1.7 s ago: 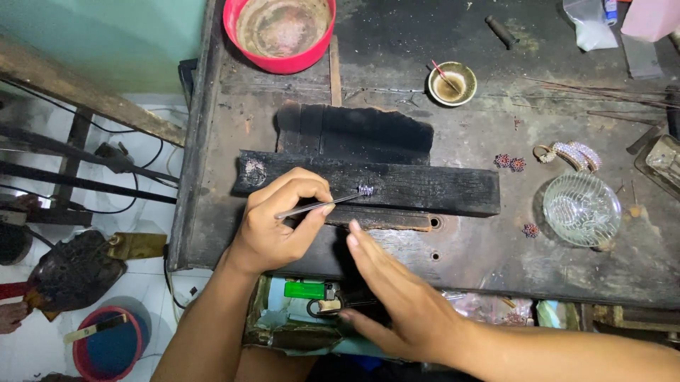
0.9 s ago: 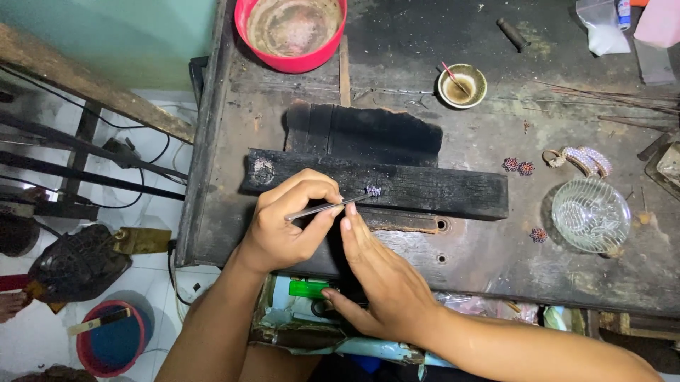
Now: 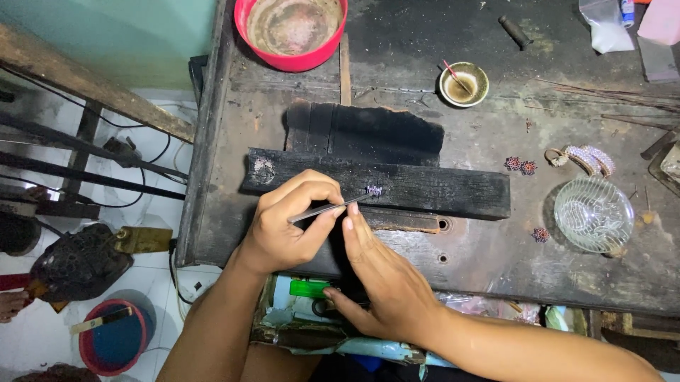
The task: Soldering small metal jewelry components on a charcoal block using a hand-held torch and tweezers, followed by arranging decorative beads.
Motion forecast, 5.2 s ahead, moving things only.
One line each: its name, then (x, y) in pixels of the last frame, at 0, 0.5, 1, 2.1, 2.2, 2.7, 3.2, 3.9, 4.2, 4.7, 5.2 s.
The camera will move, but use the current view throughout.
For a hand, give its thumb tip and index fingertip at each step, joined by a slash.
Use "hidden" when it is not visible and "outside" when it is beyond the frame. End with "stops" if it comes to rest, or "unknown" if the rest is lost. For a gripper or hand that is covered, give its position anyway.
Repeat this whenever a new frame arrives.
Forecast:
metal tweezers: (328, 207) (328, 207) (328, 207) (353, 246) stops
bent-neck metal soldering torch: hidden hidden hidden hidden hidden (46, 238) (152, 312) (401, 288) (415, 291) (401, 304) (366, 290)
green lighter: (308, 288) (308, 288) (308, 288) (308, 288) (308, 288) (308, 288) (308, 288) (323, 284) (342, 287) (389, 250) (339, 311)
left hand: (335, 212)/(337, 202) (334, 212)/(336, 202) (335, 213)/(336, 201) (144, 157)/(139, 125) (150, 151)/(147, 122) (74, 251)/(84, 235) (251, 355)/(256, 334) (314, 297)/(319, 281) (346, 302)/(353, 303) (373, 232)/(403, 260) (336, 349)/(335, 315)
right hand: (331, 293)/(346, 218) (331, 292)/(347, 219) (331, 292)/(347, 219) outside outside outside/(336, 371) outside (394, 373)/(387, 328) outside/(425, 326) outside/(413, 338) outside/(372, 319)

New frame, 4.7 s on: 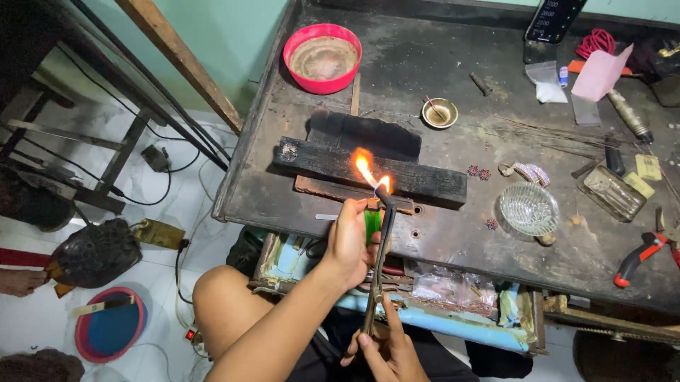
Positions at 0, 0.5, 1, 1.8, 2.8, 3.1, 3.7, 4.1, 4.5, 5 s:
metal tweezers: (331, 216) (331, 216) (331, 216) (383, 266) (405, 197) (399, 202) stops
bent-neck metal soldering torch: (378, 267) (352, 250) (310, 253) (326, 254) stops
green lighter: (373, 221) (330, 261) (320, 261) stops
left hand: (362, 200)/(381, 221) (325, 277)/(327, 254) (308, 294)/(296, 271) (321, 289)/(317, 273) stops
right hand: (361, 341)/(385, 293) (337, 326)/(354, 273) (336, 266)/(340, 223) (374, 292)/(389, 258) (410, 211)/(414, 204) (403, 213)/(408, 208) stops

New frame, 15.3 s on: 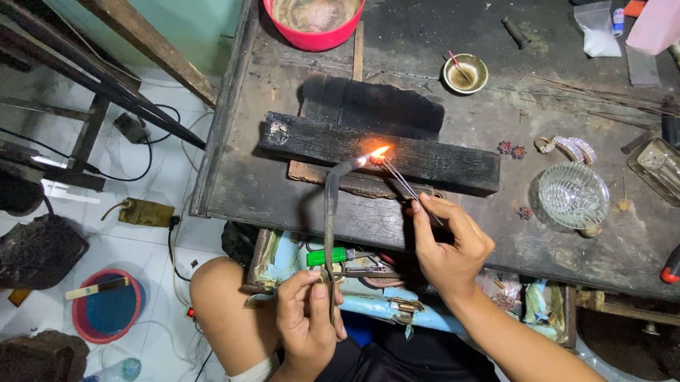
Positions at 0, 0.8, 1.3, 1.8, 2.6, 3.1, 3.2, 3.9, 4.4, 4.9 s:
right hand: (420, 208)/(427, 202) (417, 208)/(425, 203) (417, 208)/(426, 203) (418, 208)/(426, 203) (428, 202)/(433, 186) stops

